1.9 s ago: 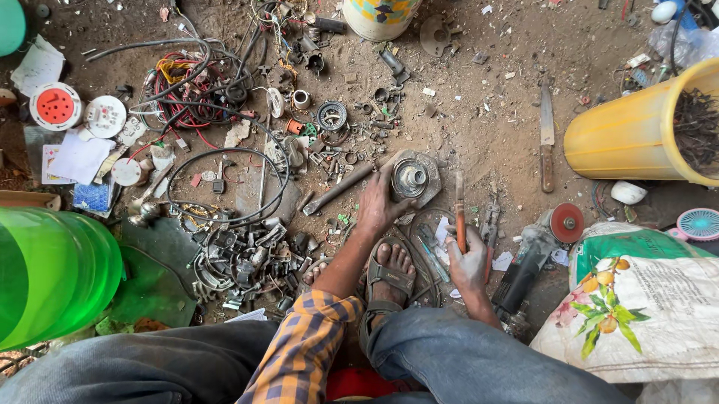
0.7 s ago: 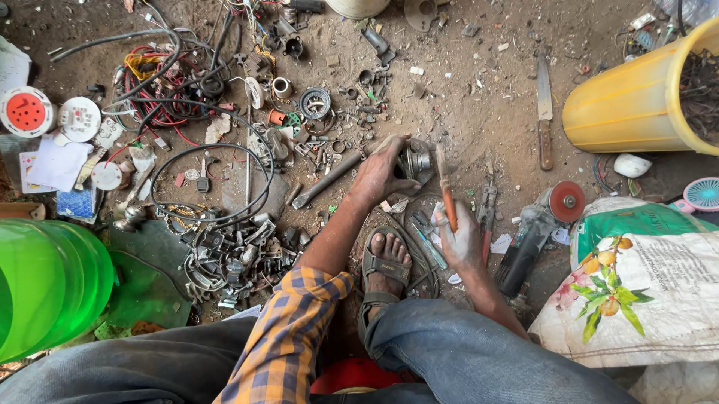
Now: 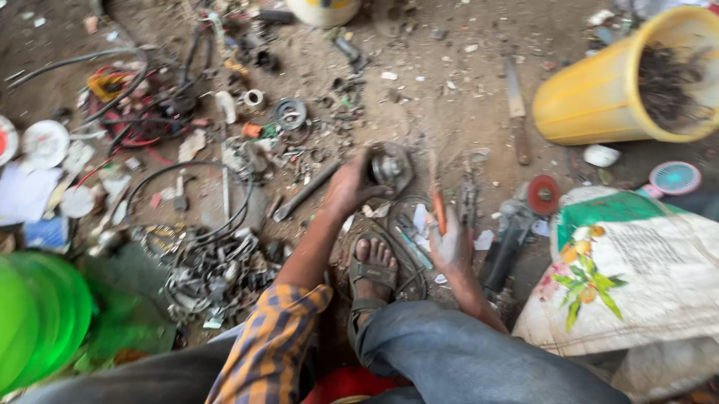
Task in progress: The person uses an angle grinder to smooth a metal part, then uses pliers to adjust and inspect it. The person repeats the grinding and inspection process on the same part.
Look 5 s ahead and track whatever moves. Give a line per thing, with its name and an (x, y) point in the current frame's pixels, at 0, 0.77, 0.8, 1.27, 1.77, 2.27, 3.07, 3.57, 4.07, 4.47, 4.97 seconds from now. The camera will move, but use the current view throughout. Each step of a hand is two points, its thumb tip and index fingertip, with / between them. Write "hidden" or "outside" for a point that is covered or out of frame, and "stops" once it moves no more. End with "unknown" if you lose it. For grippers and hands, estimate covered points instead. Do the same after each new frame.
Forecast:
round metal part with hub: (388, 168) (397, 165) (397, 165) (397, 165) (397, 165) (397, 165) (397, 165) (397, 165) (397, 165) (392, 161) (358, 168)
orange-handled pliers: (437, 200) (447, 235) (447, 235) (447, 235) (447, 235) (447, 235) (447, 235) (438, 230) (458, 230) (438, 206) (446, 199)
small grey metal cap: hidden (447, 145) (447, 145) (459, 135) hidden hidden hidden hidden hidden hidden hidden
left hand: (388, 193)/(375, 146) (351, 163)/(345, 97) (342, 154)/(337, 88) (205, 210)/(203, 165) (221, 194)/(211, 169) (203, 214)/(195, 186) (200, 215)/(192, 191) (210, 211)/(201, 187) (339, 175)/(331, 164) (374, 162)/(365, 160) (342, 173)/(347, 168)
right hand: (427, 218)/(436, 212) (458, 195)/(471, 183) (464, 188)/(476, 176) (460, 155)/(463, 131) (379, 205)/(390, 187) (431, 212)/(436, 196) (417, 228)/(433, 194) (433, 251)/(444, 234) (442, 247)/(435, 245) (424, 236)/(421, 224) (440, 222)/(433, 203)

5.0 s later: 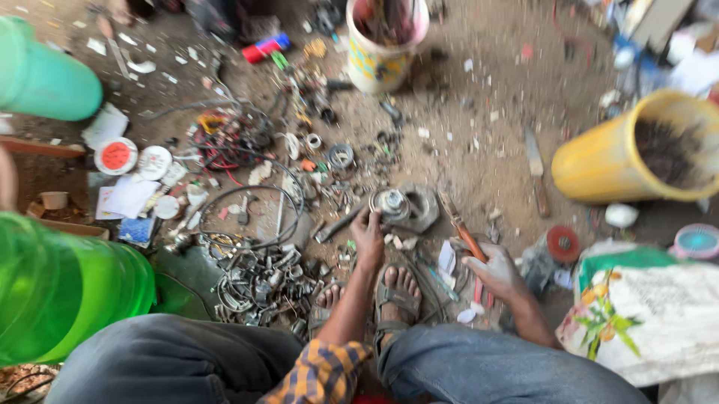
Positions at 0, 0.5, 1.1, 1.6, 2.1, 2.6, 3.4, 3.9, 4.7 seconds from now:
round metal part with hub: (391, 204) (338, 263) (322, 344) (352, 342) (329, 309) (293, 310) (283, 310) (287, 314) (293, 302)
orange-handled pliers: (463, 230) (427, 301) (389, 334) (414, 326) (378, 318) (335, 306) (319, 313) (325, 311) (340, 292)
left hand: (378, 210)/(383, 207) (300, 232)/(335, 198) (293, 298)/(342, 267) (336, 299)/(361, 282) (305, 289)/(324, 274) (274, 294)/(290, 281) (267, 304)/(272, 296) (266, 307)/(273, 299) (275, 287)/(285, 274)
right hand: (464, 260)/(458, 243) (464, 295)/(442, 259) (475, 318)/(427, 290) (485, 326)/(440, 301) (430, 307)/(414, 292) (365, 306)/(356, 296) (359, 318)/(339, 308) (350, 315)/(333, 305) (361, 301)/(347, 291)

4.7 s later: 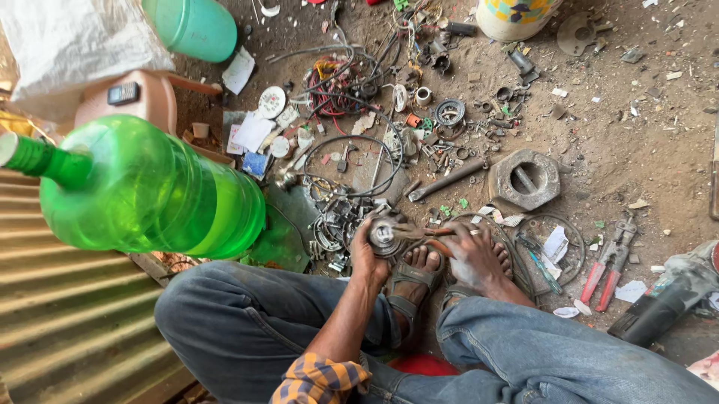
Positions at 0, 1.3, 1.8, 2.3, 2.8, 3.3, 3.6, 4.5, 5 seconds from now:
round metal part with hub: (384, 235) (406, 247) (379, 247) (412, 240) (399, 243) (446, 221) (468, 223) (514, 178) (501, 180)
orange-handled pliers: (429, 236) (413, 223) (409, 213) (419, 225) (446, 218) (541, 262) (529, 268) stops
left hand: (367, 220)/(376, 211) (384, 225)/(403, 218) (360, 231)/(372, 221) (398, 223)/(406, 218) (380, 233)/(391, 223) (431, 206)/(447, 200) (451, 206)/(466, 202) (417, 208)/(422, 207) (429, 210)/(429, 206)
right hand: (446, 252)/(434, 239) (407, 265)/(403, 229) (404, 252)/(412, 219) (415, 254)/(415, 225) (443, 240)/(443, 225) (526, 262)/(537, 241) (491, 214)/(479, 206) (518, 176)/(517, 161) (484, 197)/(495, 164)

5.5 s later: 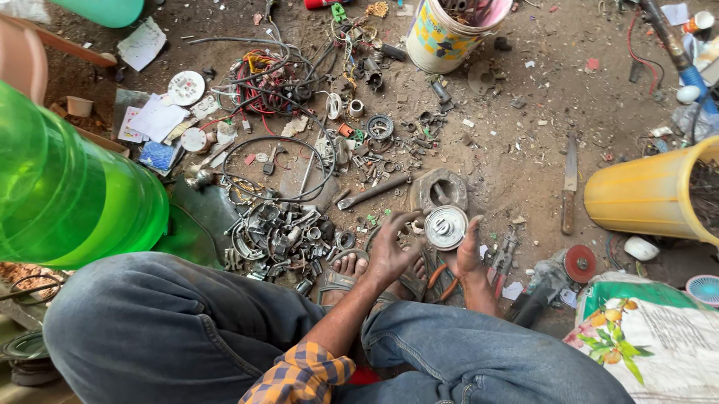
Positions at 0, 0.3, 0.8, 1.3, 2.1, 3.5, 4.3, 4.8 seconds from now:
round metal part with hub: (445, 227) (438, 238) (424, 250) (407, 239) (460, 209) stops
orange-handled pliers: (443, 281) (443, 281) (443, 281) (443, 281) (443, 281) (440, 271) (487, 266) (481, 258)
left hand: (421, 242)/(416, 215) (429, 253)/(433, 227) (423, 262)/(418, 236) (410, 247)/(407, 225) (434, 204)/(437, 167) (350, 220)/(354, 195) (351, 208)/(352, 192) (356, 208)/(358, 192)
right hand: (480, 219)/(440, 208) (471, 224)/(431, 217) (448, 223)/(417, 228) (441, 238)/(441, 228) (463, 295)/(483, 288) (439, 295)/(442, 287) (472, 273)/(475, 270) (469, 269)/(471, 268)

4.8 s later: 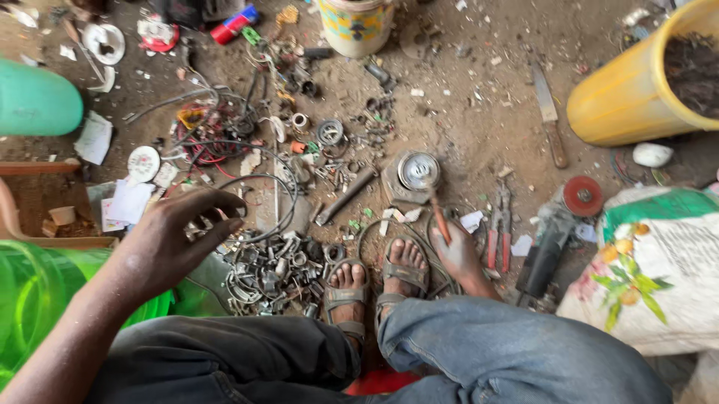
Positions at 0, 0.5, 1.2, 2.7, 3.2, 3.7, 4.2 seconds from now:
round metal part with hub: (419, 172) (419, 172) (419, 172) (335, 256) (339, 236) (342, 231) (344, 221)
orange-handled pliers: (438, 213) (447, 203) (459, 235) stops
left hand: (233, 224)/(236, 208) (230, 224)/(232, 209) (227, 225)/(230, 209) (231, 228)/(231, 211) (229, 237)/(228, 221) stops
right hand: (436, 227)/(440, 225) (443, 219)/(450, 224) (432, 195)/(445, 163) (341, 281)/(329, 229) (367, 224)/(360, 214) (359, 219)/(344, 216) (357, 214)/(356, 211)

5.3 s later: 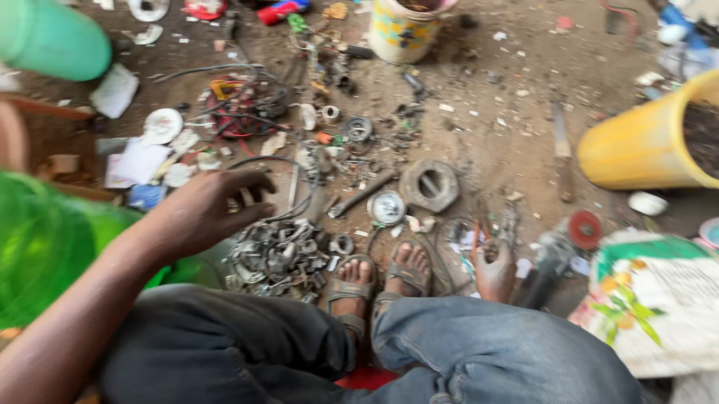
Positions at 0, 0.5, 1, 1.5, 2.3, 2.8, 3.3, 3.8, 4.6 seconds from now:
round metal part with hub: (386, 208) (386, 208) (386, 208) (386, 208) (374, 213) (343, 234) (329, 226) (339, 232) (266, 210)
orange-handled pliers: (480, 233) (487, 226) (467, 246) (423, 226) (425, 236) (439, 221) (402, 237) (396, 232) (341, 209)
left hand: (272, 210)/(268, 192) (285, 223)/(282, 207) (271, 214)/(283, 206) (261, 217)/(278, 208) (283, 214)/(280, 198) (282, 202)/(327, 168) (342, 200)/(344, 191) (328, 195)/(344, 193) (237, 198)/(255, 174)
right hand: (477, 245)/(482, 245) (480, 240)/(483, 233) (464, 257)/(459, 244) (441, 242)/(442, 227) (448, 255)/(436, 239) (483, 228)/(454, 224) (458, 223)/(456, 216) (454, 219)/(457, 213) (404, 197)/(399, 183)

